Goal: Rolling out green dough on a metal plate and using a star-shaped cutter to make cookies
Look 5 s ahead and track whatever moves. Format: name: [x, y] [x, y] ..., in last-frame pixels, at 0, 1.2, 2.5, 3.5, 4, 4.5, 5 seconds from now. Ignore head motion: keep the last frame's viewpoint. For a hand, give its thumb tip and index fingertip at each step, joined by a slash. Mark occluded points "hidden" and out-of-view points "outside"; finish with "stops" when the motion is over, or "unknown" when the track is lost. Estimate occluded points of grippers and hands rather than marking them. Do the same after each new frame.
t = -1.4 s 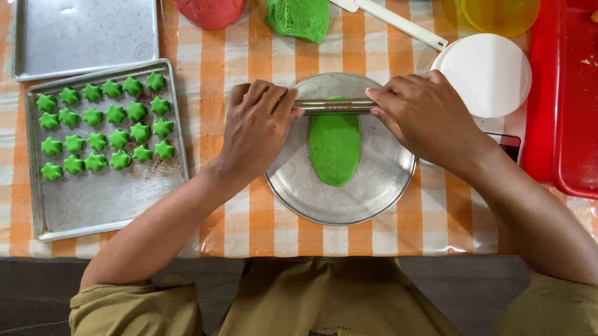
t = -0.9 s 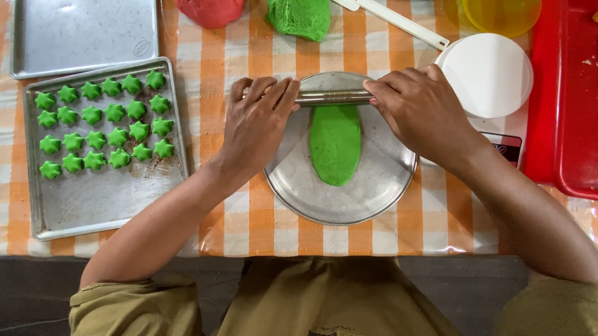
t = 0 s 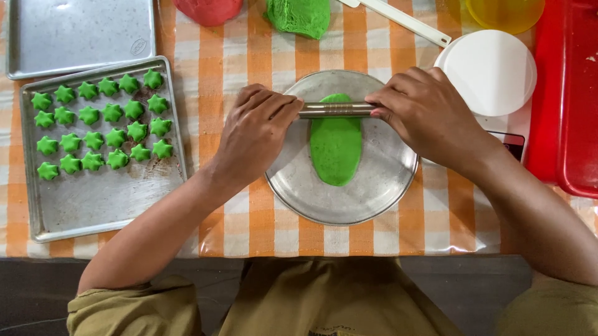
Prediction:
steel rolling pin: [335, 110] [334, 128] [336, 147] [336, 149] [336, 155] [336, 169] [336, 174]
left hand: [297, 112]/[303, 104] [304, 124]/[304, 112] [303, 159]/[295, 144] [307, 161]/[305, 141] [306, 164]/[300, 143] [306, 186]/[296, 162] [308, 189]/[298, 169]
right hand: [374, 116]/[368, 99] [371, 135]/[369, 116] [370, 163]/[380, 144] [370, 164]/[373, 147] [371, 171]/[371, 147] [369, 187]/[383, 165] [367, 188]/[378, 170]

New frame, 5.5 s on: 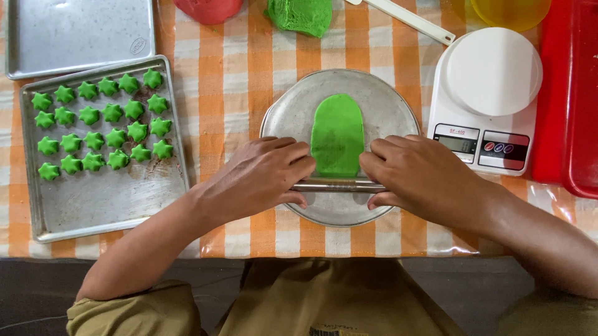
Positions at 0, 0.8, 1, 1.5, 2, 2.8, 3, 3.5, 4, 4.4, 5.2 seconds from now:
steel rolling pin: [337, 185] [338, 171] [339, 162] [339, 159] [339, 154] [340, 135] [341, 131] [340, 123] [339, 118] [339, 113] [337, 98]
left hand: [304, 210]/[299, 176] [314, 189]/[301, 164] [313, 169]/[302, 158] [315, 172]/[309, 155] [312, 164]/[306, 151] [314, 142]/[308, 136] [313, 136]/[312, 125] [310, 132]/[308, 120] [306, 126]/[305, 116] [303, 120]/[302, 105] [292, 99]/[296, 94]
right hand: [372, 211]/[383, 177] [371, 190]/[380, 167] [370, 175]/[383, 163] [370, 174]/[376, 157] [374, 169]/[379, 149] [374, 146]/[375, 132] [377, 138]/[371, 120] [374, 135]/[374, 115] [378, 128]/[382, 115] [373, 122]/[379, 99] [377, 103]/[381, 87]

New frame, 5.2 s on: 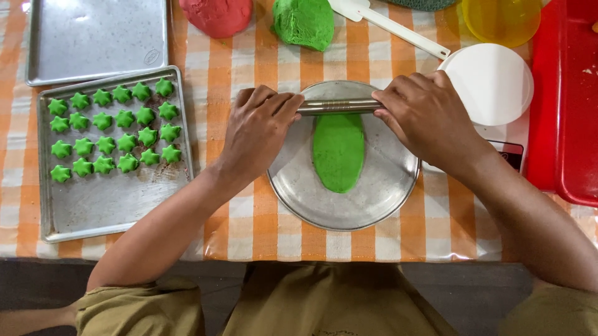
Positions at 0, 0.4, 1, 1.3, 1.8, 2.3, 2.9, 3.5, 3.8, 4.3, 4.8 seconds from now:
steel rolling pin: [338, 106] [337, 108] [338, 114] [337, 121] [338, 127] [336, 131] [337, 139] [338, 150] [337, 135] [337, 135] [338, 145]
round metal plate: [343, 155] [343, 155] [343, 155] [343, 155] [343, 155] [343, 155] [343, 155] [343, 155] [342, 142] stops
flat oval of green dough: [338, 148] [338, 148] [338, 148] [338, 148] [338, 148] [338, 148] [338, 148] [338, 148] [338, 135] [338, 130] [338, 130]
left hand: [296, 107]/[300, 102] [293, 105]/[295, 110] [301, 115]/[304, 108] [303, 113]/[300, 112] [307, 128]/[304, 122] [307, 133]/[305, 130] [312, 139]/[303, 137] [312, 163]/[306, 140] [311, 137]/[305, 130] [309, 136]/[302, 126] [311, 156]/[303, 140]
right hand: [376, 111]/[380, 97] [377, 114]/[381, 99] [371, 114]/[382, 112] [372, 127]/[377, 112] [368, 133]/[375, 121] [363, 135]/[371, 125] [370, 142]/[378, 137] [373, 159]/[380, 141] [372, 142]/[379, 129] [371, 138]/[376, 123] [372, 154]/[380, 135]

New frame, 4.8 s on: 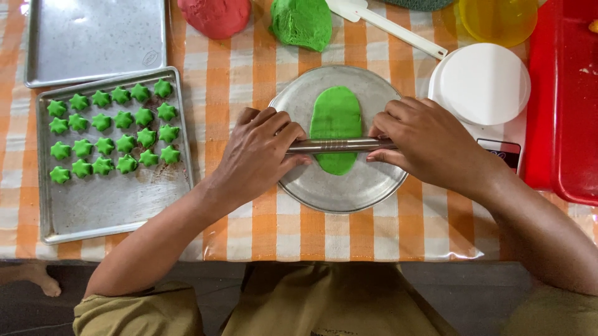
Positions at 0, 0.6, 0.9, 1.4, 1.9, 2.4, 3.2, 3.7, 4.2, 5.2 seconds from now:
steel rolling pin: [336, 146] [336, 156] [336, 156] [336, 164] [337, 174] [336, 161] [336, 134] [338, 127] [338, 121] [339, 111]
left hand: [310, 157]/[301, 141] [303, 167]/[297, 151] [305, 161]/[298, 154] [306, 175]/[299, 159] [308, 183]/[299, 167] [311, 169]/[303, 154] [310, 137]/[309, 124] [313, 130]/[308, 123] [310, 127]/[304, 118] [308, 119]/[304, 103]
right hand: [371, 154]/[378, 136] [370, 166]/[379, 150] [370, 161]/[378, 153] [366, 175]/[376, 158] [368, 185]/[376, 167] [370, 172]/[376, 158] [370, 143]/[370, 127] [372, 138]/[372, 123] [373, 135]/[377, 118] [370, 122]/[376, 100]

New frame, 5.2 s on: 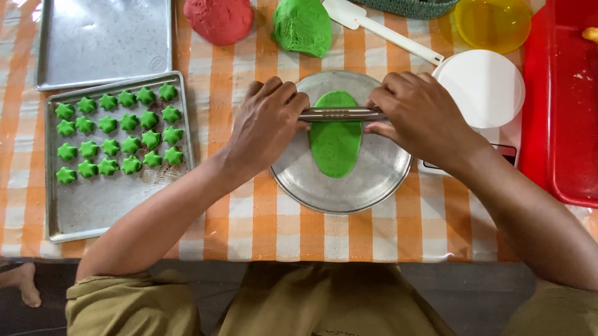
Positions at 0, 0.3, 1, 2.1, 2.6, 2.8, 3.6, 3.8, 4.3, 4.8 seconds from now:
steel rolling pin: [337, 114] [335, 105] [334, 96] [333, 80] [439, 7] [514, 13] [564, 135] [558, 128] [541, 108] [541, 108]
left hand: [308, 122]/[304, 107] [305, 110]/[302, 103] [306, 100]/[301, 91] [289, 88]/[299, 71] [299, 127]/[298, 96] [304, 129]/[308, 102] [390, 82]/[382, 91] [336, 130]/[315, 120] [274, 147]/[277, 149] [280, 154]/[282, 149]
right hand: [368, 125]/[374, 104] [367, 112]/[371, 101] [366, 99]/[371, 89] [372, 89]/[366, 65] [450, 35]/[459, 17] [517, 41]/[525, 29] [559, 146]/[543, 144] [534, 88]/[544, 60] outside outside

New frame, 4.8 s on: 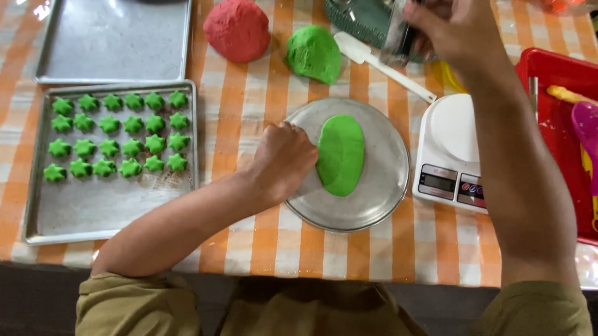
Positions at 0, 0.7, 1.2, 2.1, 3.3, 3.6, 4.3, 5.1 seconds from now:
metal cookie cutter with black handle: [404, 31] [351, 138] [351, 141] [346, 144] stops
left hand: [288, 163]/[291, 159] [295, 157]/[294, 155] [296, 158]/[295, 155] [288, 159]/[294, 160] [286, 159]/[297, 163] [289, 162]/[300, 163] stops
right hand: outside/[415, 11] [346, 131]/[355, 145] [345, 136]/[354, 148] [347, 135]/[355, 101] [343, 128]/[352, 98] [345, 124]/[353, 112] [333, 125]/[351, 97] [343, 137]/[350, 105]

